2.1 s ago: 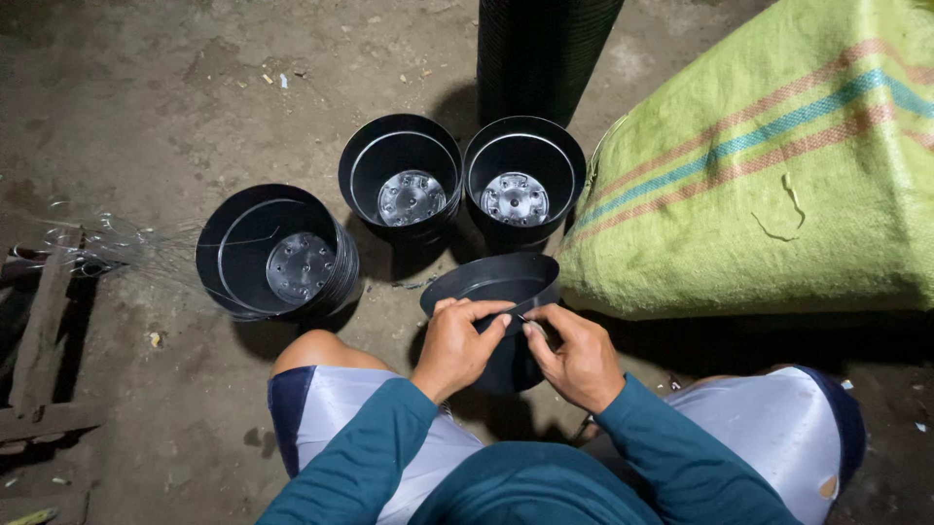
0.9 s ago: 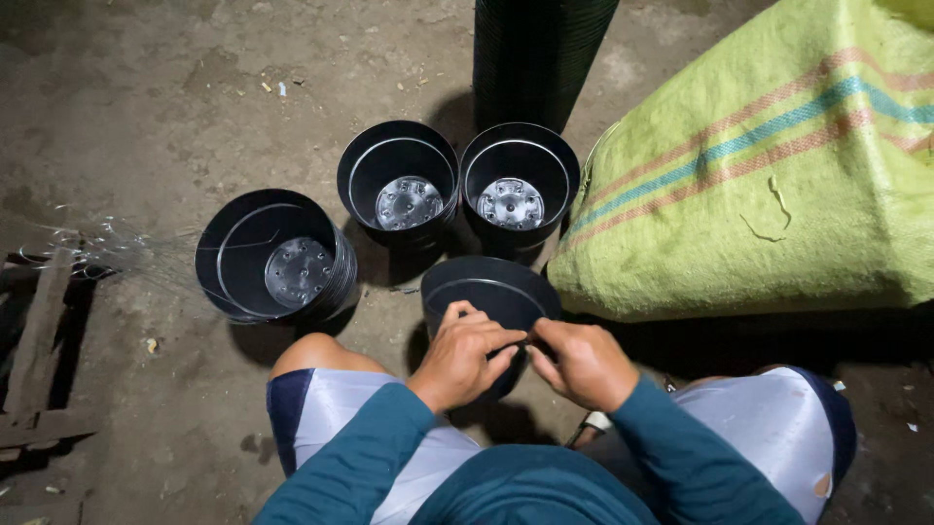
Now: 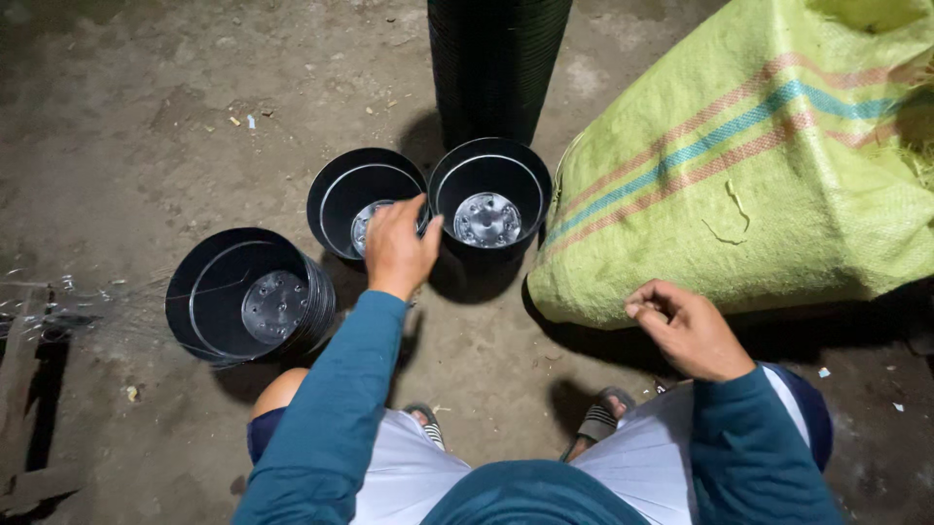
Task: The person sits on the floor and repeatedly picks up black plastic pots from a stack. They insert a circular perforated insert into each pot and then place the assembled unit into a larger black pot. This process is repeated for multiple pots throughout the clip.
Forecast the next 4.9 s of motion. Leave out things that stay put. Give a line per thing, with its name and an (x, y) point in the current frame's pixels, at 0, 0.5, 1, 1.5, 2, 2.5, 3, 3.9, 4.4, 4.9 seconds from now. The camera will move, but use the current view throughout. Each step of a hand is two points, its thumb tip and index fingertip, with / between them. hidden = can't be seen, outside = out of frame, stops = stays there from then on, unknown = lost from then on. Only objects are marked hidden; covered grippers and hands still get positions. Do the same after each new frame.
black plastic pot: (365, 201) (367, 204) (346, 192) (462, 301) (466, 312) (469, 325) (453, 307) (460, 281) (524, 291) (463, 330)
small pointed hand tool: (642, 305) (589, 302) (572, 299) (512, 313) (510, 317) (513, 323) (510, 326) (565, 304) (636, 271) (546, 303)
left hand: (440, 219)/(423, 196) (405, 240)/(401, 243) (381, 203)/(380, 200) (470, 300)/(470, 288) (484, 317)/(485, 305) (486, 324)/(487, 310) (494, 334)/(497, 322) (518, 333)/(516, 311) (463, 374)/(475, 362) (468, 326)/(468, 316)
right hand: (633, 310)/(629, 307) (581, 304)/(582, 308) (571, 304)/(566, 293) (508, 318)/(509, 305) (505, 322)/(507, 309) (507, 328)/(508, 311) (503, 337)/(514, 326) (565, 302)/(563, 312) (612, 286)/(614, 268) (545, 303)/(543, 287)

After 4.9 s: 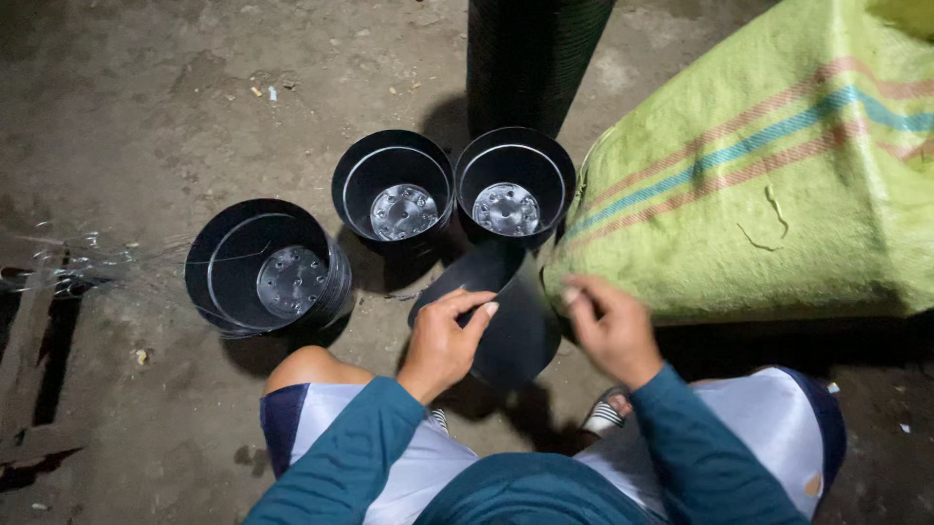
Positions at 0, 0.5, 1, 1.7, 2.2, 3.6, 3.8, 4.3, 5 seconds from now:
black plastic pot: (489, 314) (494, 331) (476, 320) (485, 320) (483, 319) (542, 335) (522, 330) (500, 334) (483, 334)
small pointed hand tool: (571, 293) (518, 326) (518, 330) (562, 331) (582, 292) (613, 260) (620, 243) (638, 268) (531, 349)
left hand: (491, 311)/(491, 301) (495, 322)/(498, 312) (497, 327)/(500, 314) (495, 332)/(498, 318) (553, 377)/(557, 353) (517, 420)/(530, 407) (510, 410)/(521, 398) (501, 388)/(511, 373) (492, 343)/(493, 332)
right hand: (571, 293)/(568, 277) (515, 331)/(517, 317) (513, 335)/(517, 322) (561, 337)/(558, 333) (558, 302)/(569, 302) (581, 260)/(585, 269) (617, 237)/(609, 243) (625, 274)/(622, 263) (521, 353)/(520, 333)

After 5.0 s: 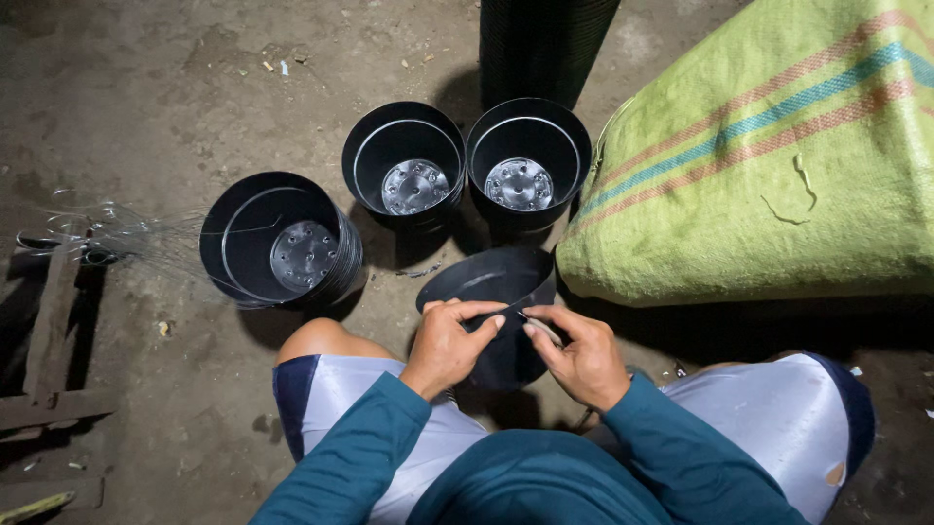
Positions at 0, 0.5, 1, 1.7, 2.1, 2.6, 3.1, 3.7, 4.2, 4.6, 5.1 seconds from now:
black plastic pot: (492, 312) (492, 324) (481, 311) (491, 261) (530, 103) (524, 154) stops
black plastic pot: (404, 160) (404, 160) (404, 160) (404, 160) (404, 160) (401, 156) (401, 159) (392, 158) (406, 161) (485, 270) (476, 272)
small pointed hand tool: (540, 327) (535, 328) (532, 334) (666, 306) (668, 274) (644, 263) hidden hidden (606, 268) (529, 277) (524, 286)
left hand: (500, 320)/(502, 310) (501, 323)/(501, 312) (506, 335)/(510, 324) (501, 306)/(508, 288) (519, 150)/(516, 120) (441, 202)/(435, 203) (440, 206)/(435, 207) (429, 200)/(426, 202) (404, 153)/(394, 139) (491, 272)/(491, 258) (498, 288)/(498, 270)
right hand: (530, 331)/(529, 310) (526, 332)/(525, 315) (523, 346)/(532, 332) (660, 312)/(652, 293) (652, 274)/(650, 259) (624, 270)/(626, 252) (882, 396)/(882, 402) (873, 351)/(855, 361) (600, 279)/(599, 254) (522, 280)/(523, 260) (520, 293)/(520, 274)

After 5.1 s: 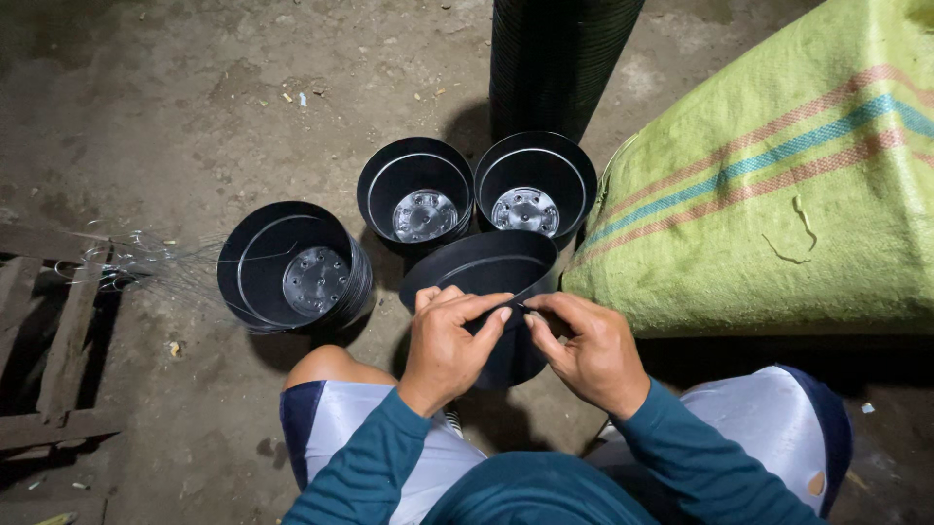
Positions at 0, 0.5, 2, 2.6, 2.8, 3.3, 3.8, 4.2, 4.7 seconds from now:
black plastic pot: (487, 300) (479, 298) (546, 288) (495, 325) (496, 325) (480, 295) (504, 313) (492, 292) (558, 325)
small pointed hand tool: (534, 315) (531, 322) (651, 265) (539, 338) (537, 337) (540, 339) (568, 350) (615, 300) (643, 256)
left hand: (508, 316)/(509, 299) (517, 330)/(520, 311) (493, 376)/(505, 361) (510, 334)/(512, 321) (511, 335)/(511, 322) (522, 346)/(524, 331) (530, 357)/(534, 343) (539, 355)/(542, 340) (518, 429)/(528, 396)
right hand: (530, 322)/(530, 303) (523, 329)/(532, 315) (648, 265)/(636, 259) (530, 340)/(535, 322) (532, 342)/(534, 324) (527, 345)/(540, 337) (567, 362)/(562, 344) (602, 301)/(608, 309) (621, 270)/(636, 279)

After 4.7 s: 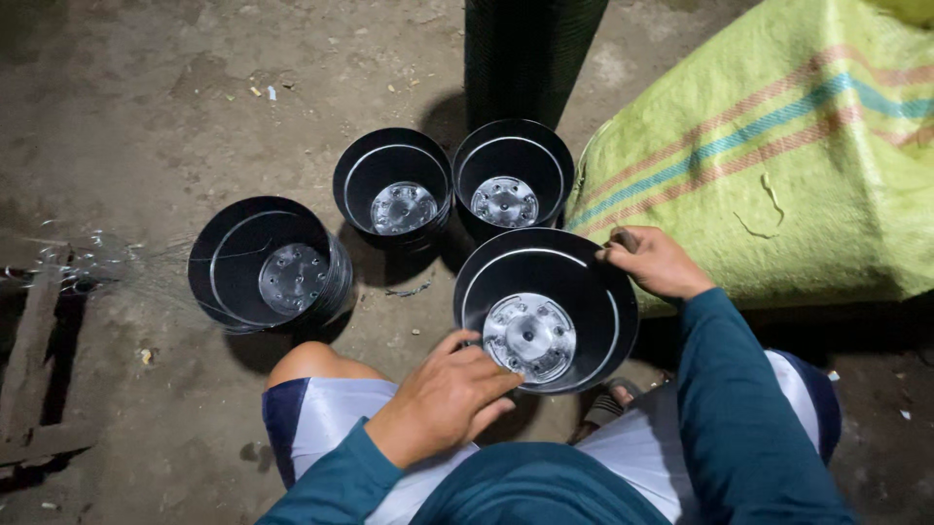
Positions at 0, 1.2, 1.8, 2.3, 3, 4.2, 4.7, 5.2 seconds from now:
black plastic pot: (544, 311) (484, 321) (463, 298) (496, 279) (520, 161) stops
black plastic pot: (393, 184) (393, 184) (393, 184) (393, 184) (395, 177) (430, 213) (482, 283) (474, 281)
small pointed hand tool: (625, 241) (520, 326) (517, 332) (564, 333) (639, 265) (585, 274) (528, 298) (527, 305)
left hand: (508, 412)/(517, 380) (492, 321)/(493, 313) (499, 338)/(503, 324) (505, 333)/(513, 318) (441, 203)/(424, 185) (416, 197)/(408, 184) (497, 295)/(497, 281) (504, 307)/(504, 292)
right hand: (604, 254)/(619, 263) (513, 329)/(514, 315) (508, 341)/(525, 334) (566, 347)/(564, 330) (631, 271)/(631, 266) (580, 280)/(578, 264) (522, 301)/(524, 285) (520, 311)/(525, 297)

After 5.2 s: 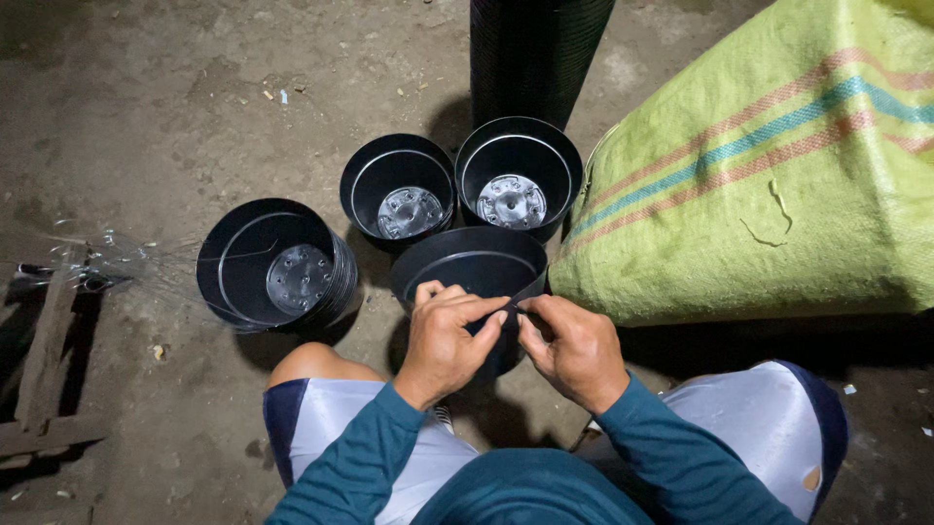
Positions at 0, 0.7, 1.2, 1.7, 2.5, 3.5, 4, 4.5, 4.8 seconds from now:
black plastic pot: (471, 292) (471, 281) (480, 260) (556, 296) (484, 320) (471, 309) (506, 298) (563, 340) (524, 326)
small pointed hand tool: (525, 315) (584, 325) (574, 308) (668, 265) (520, 326) (531, 335) (607, 291) (629, 252) (622, 232)
left hand: (503, 317)/(503, 302) (493, 319)/(494, 307) (532, 348)/(538, 321) (484, 385)/(500, 369) (491, 316)/(494, 309) (507, 343)/(509, 330) (555, 389)/(565, 355) (508, 426)/(523, 413) (507, 388)/(513, 378)
right hand: (519, 321)/(524, 307) (577, 331)/(573, 316) (548, 312)/(553, 295) (651, 274)/(645, 256) (514, 330)/(516, 313) (528, 346)/(532, 331) (577, 292)/(603, 310) (599, 270)/(623, 276) (608, 240)/(613, 257)

